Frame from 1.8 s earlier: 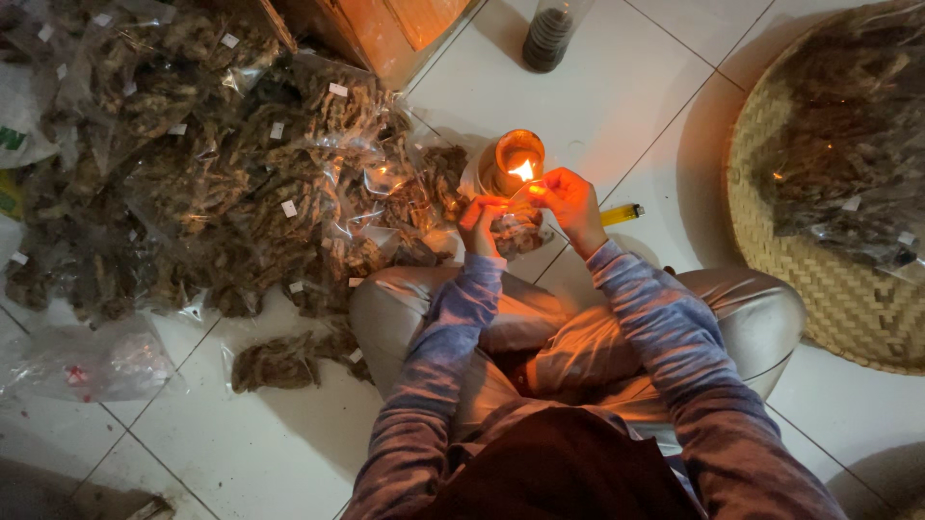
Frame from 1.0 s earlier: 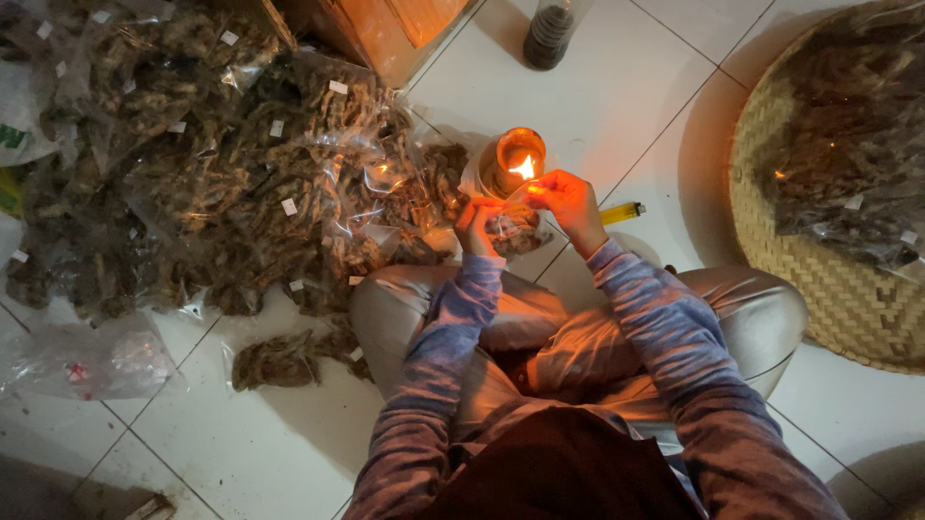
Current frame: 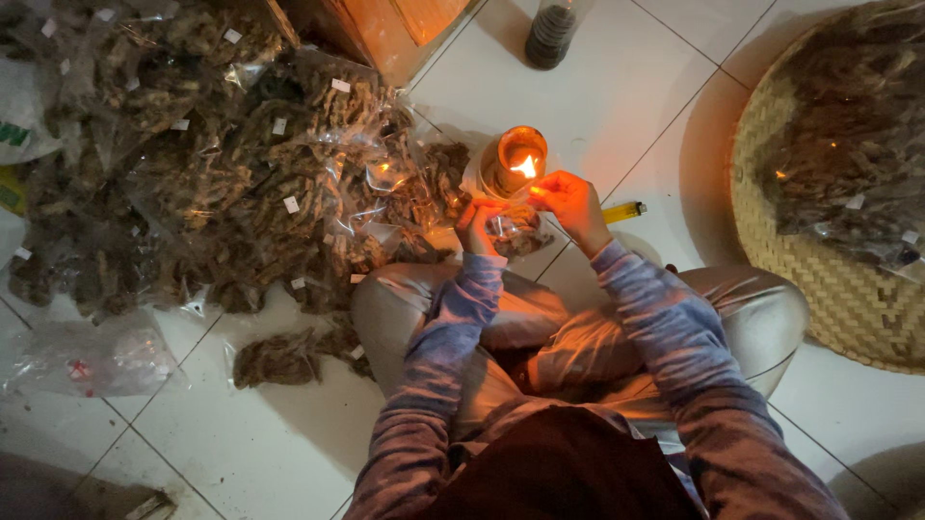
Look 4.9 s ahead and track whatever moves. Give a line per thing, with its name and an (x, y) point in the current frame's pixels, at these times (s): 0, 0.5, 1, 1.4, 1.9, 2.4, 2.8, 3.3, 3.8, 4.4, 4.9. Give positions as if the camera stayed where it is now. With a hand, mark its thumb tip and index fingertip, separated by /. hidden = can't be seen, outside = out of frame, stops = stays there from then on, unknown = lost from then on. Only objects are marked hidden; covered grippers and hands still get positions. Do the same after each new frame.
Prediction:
clear plastic packet of brown dried pieces: (517, 228) (527, 234) (544, 233) (552, 216) stops
left hand: (490, 209)/(494, 206) (516, 213)/(522, 212) (512, 204)/(519, 201) (530, 197)/(522, 192) (526, 183)/(524, 181) stops
right hand: (536, 189)/(533, 188) (543, 209)/(545, 207) (557, 183)/(550, 187) (567, 171)/(562, 175) (570, 162)/(565, 166) (572, 162)/(567, 167) (582, 164)/(571, 169) (584, 164)/(573, 170) (587, 165)/(577, 170) (597, 166)/(584, 173) (603, 172)/(592, 177)

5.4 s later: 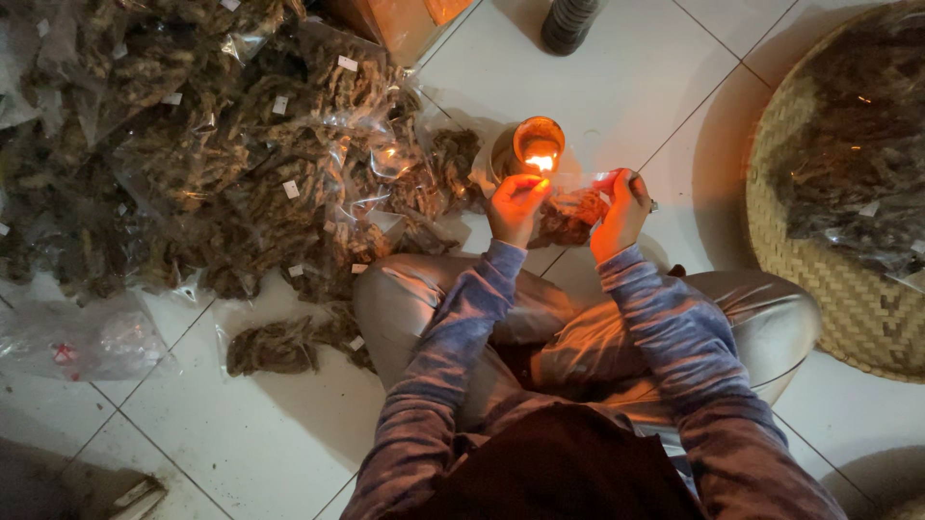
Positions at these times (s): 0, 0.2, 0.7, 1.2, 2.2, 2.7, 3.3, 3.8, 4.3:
clear plastic packet of brown dried pieces: (571, 212) (571, 212) (569, 207) (546, 244) (190, 102) (235, 191) stops
clear plastic packet of brown dried pieces: hidden hidden hidden hidden (876, 149) (876, 125) (876, 86) (571, 285) (559, 257)
left hand: (543, 184)/(538, 179) (543, 184)/(539, 179) (549, 191)/(545, 187) (533, 240)/(527, 233) (332, 153)/(313, 149) (367, 141)/(352, 132) (541, 204)/(533, 186) (574, 296)/(596, 255) (570, 271)/(571, 230)
right hand: (627, 171)/(615, 180) (628, 171)/(617, 177) (617, 168)/(630, 161) (596, 235)/(598, 232) (921, 105)/outside unknown

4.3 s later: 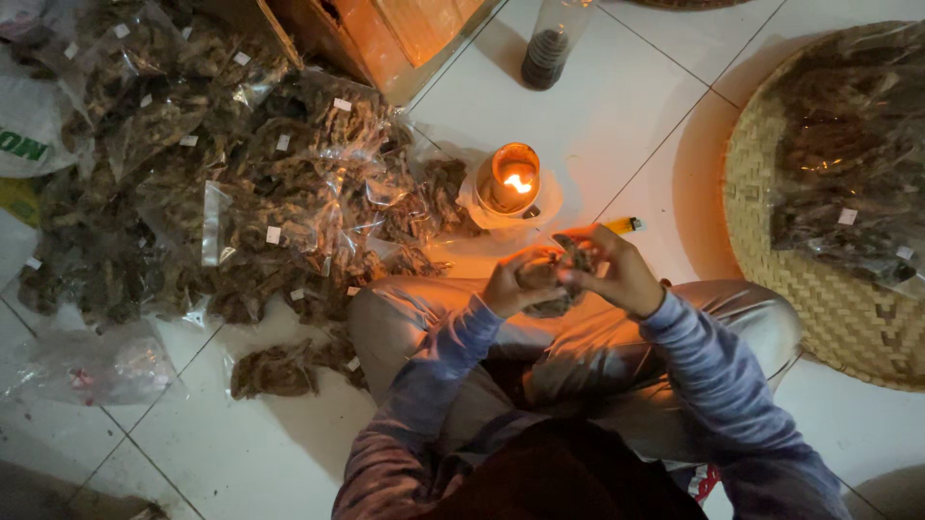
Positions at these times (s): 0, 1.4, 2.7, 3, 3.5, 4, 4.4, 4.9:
clear plastic packet of brown dried pieces: (549, 282) (529, 307) (535, 310) (543, 317) (541, 319) (543, 321) (533, 279) (525, 267)
left hand: (560, 294)/(559, 256) (511, 254)/(532, 254) (497, 279)/(504, 271) (507, 293)/(515, 284) (533, 278)/(537, 270) (537, 282)/(537, 274) (519, 232)/(519, 229) (514, 212)/(510, 213)
right hand: (566, 279)/(565, 236) (568, 260)/(556, 267) (567, 272)/(561, 269) (583, 279)/(569, 277) (584, 269)/(572, 273) (556, 278)/(551, 272) (542, 229)/(541, 225) (534, 211)/(539, 206)

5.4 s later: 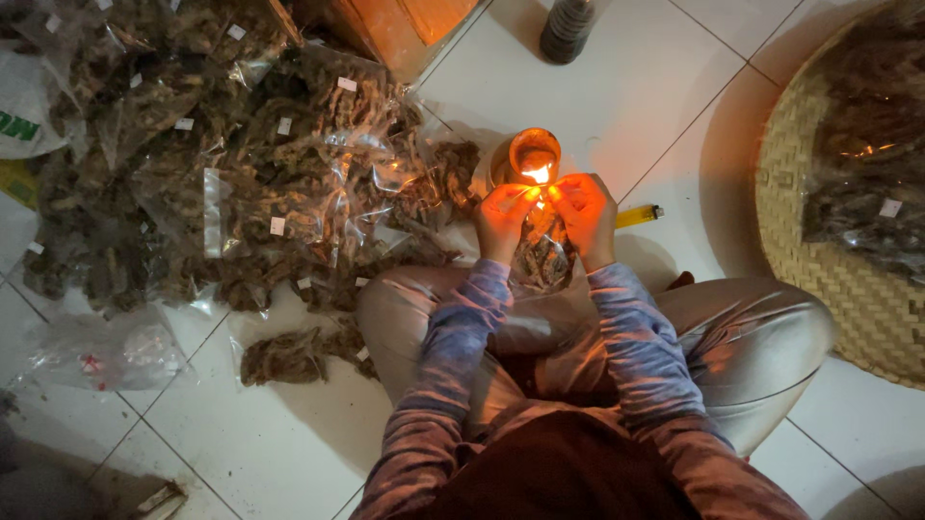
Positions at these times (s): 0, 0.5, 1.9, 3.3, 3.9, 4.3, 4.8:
left hand: (532, 195)/(528, 195) (533, 193)/(530, 191) (518, 204)/(516, 202) (506, 212)/(503, 211) (501, 217)/(500, 216) (499, 220)/(497, 222) (498, 221)/(496, 225)
right hand: (554, 193)/(560, 187) (558, 190)/(564, 187) (552, 193)/(557, 188) (549, 191)/(546, 190) (546, 193)/(544, 198) (542, 196)/(535, 204) (542, 197)/(536, 208)

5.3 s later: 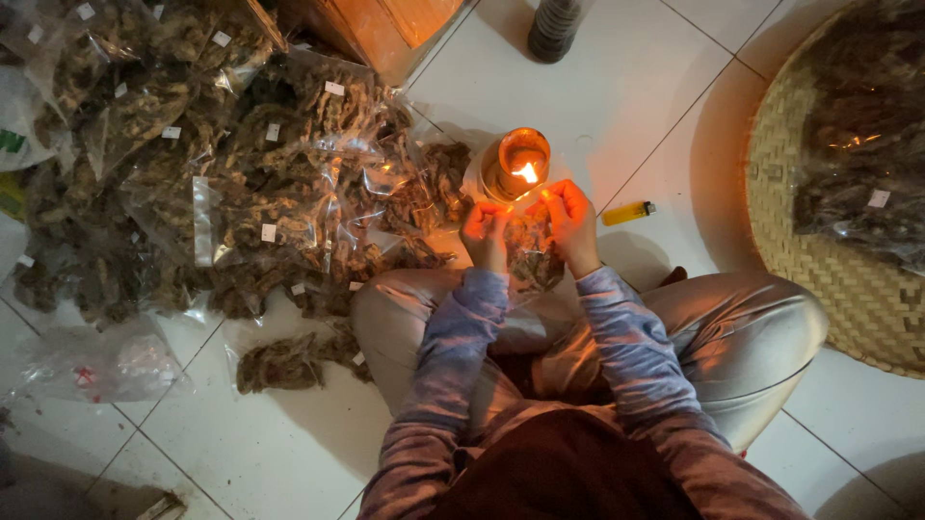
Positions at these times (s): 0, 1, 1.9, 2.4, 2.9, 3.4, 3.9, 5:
clear plastic packet of brown dried pieces: (532, 250) (555, 258) (552, 237) (549, 235) (547, 232) (552, 227) (555, 223) (559, 223)
left hand: (504, 211)/(501, 214) (545, 222)/(537, 226) (522, 203)/(520, 202) (520, 199)/(519, 195) (519, 196)/(516, 191) (522, 195)/(518, 188) stops
right hand: (546, 193)/(542, 203) (593, 203)/(597, 196) (566, 189)/(559, 192) (567, 183)/(562, 184) (566, 181)/(560, 182) (576, 178)/(570, 178) (583, 176)/(580, 175) (604, 182)/(601, 185)

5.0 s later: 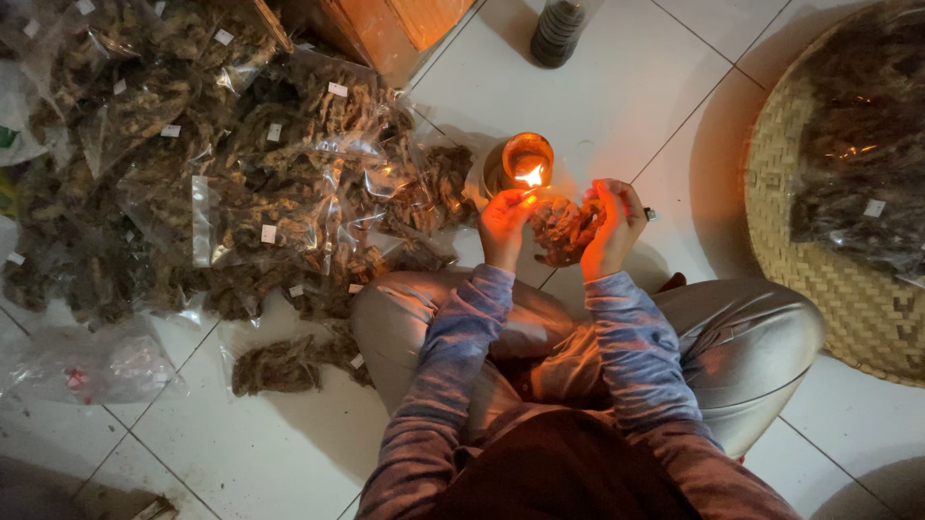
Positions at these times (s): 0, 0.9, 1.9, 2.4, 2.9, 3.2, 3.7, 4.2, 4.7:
clear plastic packet of brown dried pieces: (561, 227) (565, 226) (567, 249) (539, 285) (122, 118) (187, 94) stops
round woven bamboo tray: (854, 191) (854, 191) (854, 191) (854, 191) (854, 191) (854, 191) (879, 185) (910, 168) outside
left hand: (529, 200)/(526, 192) (529, 198)/(526, 194) (544, 234)/(536, 227) (525, 296)/(518, 288) (179, 193)/(143, 191) (448, 233)/(444, 224) (455, 227)/(451, 221) (519, 242)/(516, 235) (549, 252)/(546, 245)
right hand: (606, 187)/(602, 191) (616, 190)/(611, 195) (619, 228)/(627, 218) (576, 300)/(575, 292) (649, 263)/(647, 257) (820, 129)/(816, 135) (737, 166)/(753, 165) (802, 297)/(824, 279) (894, 112)/outside

